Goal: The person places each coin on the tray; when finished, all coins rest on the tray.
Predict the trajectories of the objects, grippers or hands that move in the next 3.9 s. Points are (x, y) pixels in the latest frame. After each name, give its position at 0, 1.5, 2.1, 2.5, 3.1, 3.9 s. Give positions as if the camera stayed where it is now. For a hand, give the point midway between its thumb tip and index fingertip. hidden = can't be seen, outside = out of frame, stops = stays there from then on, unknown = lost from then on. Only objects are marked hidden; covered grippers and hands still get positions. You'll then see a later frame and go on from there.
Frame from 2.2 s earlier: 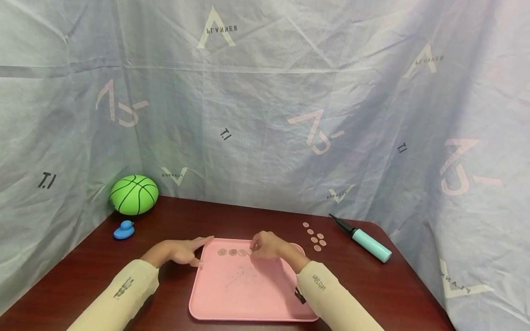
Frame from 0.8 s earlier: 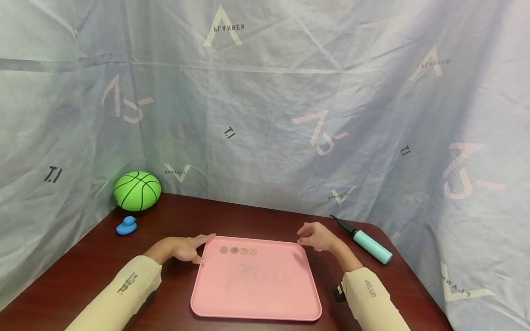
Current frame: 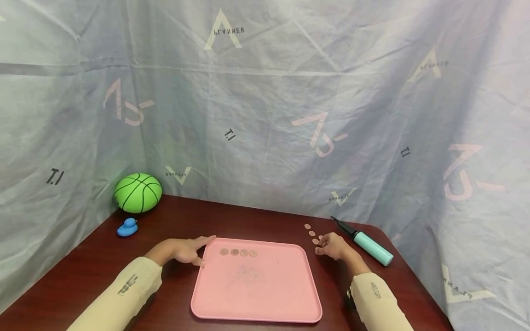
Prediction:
silver coin: (319, 249) (319, 254) (307, 249) (295, 252) (278, 259) (267, 257)
right hand: (319, 250) (323, 257) (310, 252) (297, 253) (280, 261) (270, 258)

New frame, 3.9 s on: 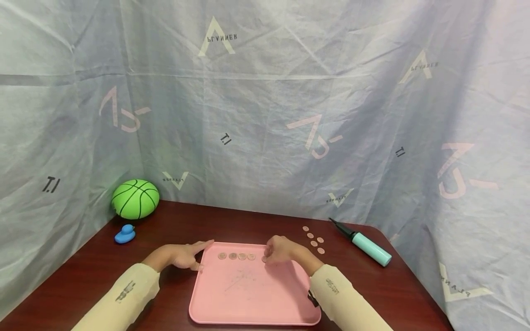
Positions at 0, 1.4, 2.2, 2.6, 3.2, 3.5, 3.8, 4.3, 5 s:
right hand: (268, 261) (264, 259) (264, 258) (269, 259) (291, 253) (305, 252) (320, 254) (325, 256) (323, 249)

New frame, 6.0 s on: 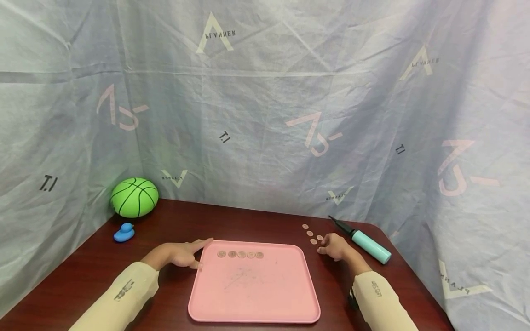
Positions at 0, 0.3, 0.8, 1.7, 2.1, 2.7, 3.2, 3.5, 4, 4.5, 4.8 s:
silver coin: (320, 249) (321, 250) (321, 252) (316, 255) (297, 253) (273, 265) (257, 267) (247, 267) (232, 267) (224, 265) (221, 263)
right hand: (323, 249) (324, 251) (325, 253) (319, 257) (299, 256) (275, 267) (260, 268) (250, 269) (235, 269) (227, 268) (225, 267)

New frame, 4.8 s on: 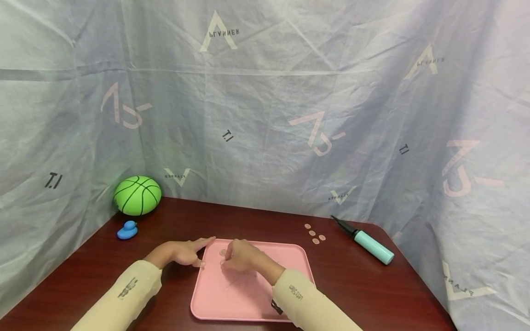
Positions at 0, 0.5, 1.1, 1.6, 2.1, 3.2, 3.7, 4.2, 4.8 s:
silver coin: (316, 241) (316, 241) (316, 241) (316, 241) (316, 243) (307, 248) (295, 259) (287, 260) (242, 263)
right hand: (227, 265) (225, 263) (264, 249) (316, 241) (319, 244) (310, 249) (302, 252) (290, 263) (246, 268)

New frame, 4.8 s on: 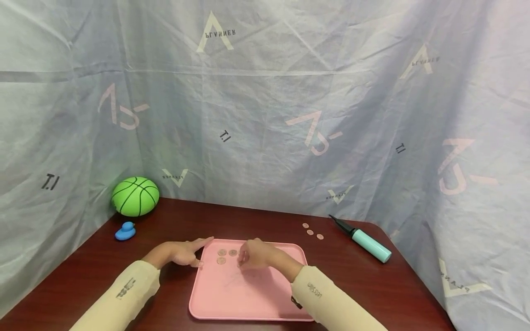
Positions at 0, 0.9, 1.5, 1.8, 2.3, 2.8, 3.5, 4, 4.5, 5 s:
silver coin: (320, 236) (320, 236) (316, 238) (315, 240) (301, 242) (257, 261) (239, 263) stops
right hand: (244, 267) (323, 238) (320, 239) (318, 241) (302, 241) (259, 261) (245, 264) unknown

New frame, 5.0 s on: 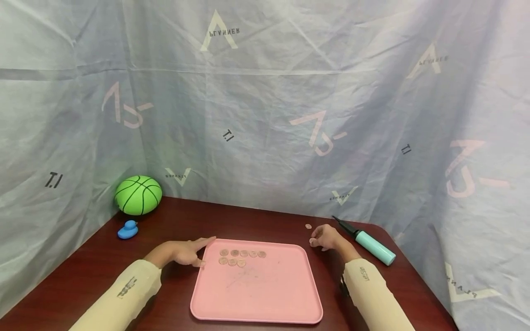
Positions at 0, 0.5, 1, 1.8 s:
silver coin: (313, 241) (281, 248) (254, 267) (253, 266)
right hand: (314, 241) (286, 254) (264, 254) (311, 230)

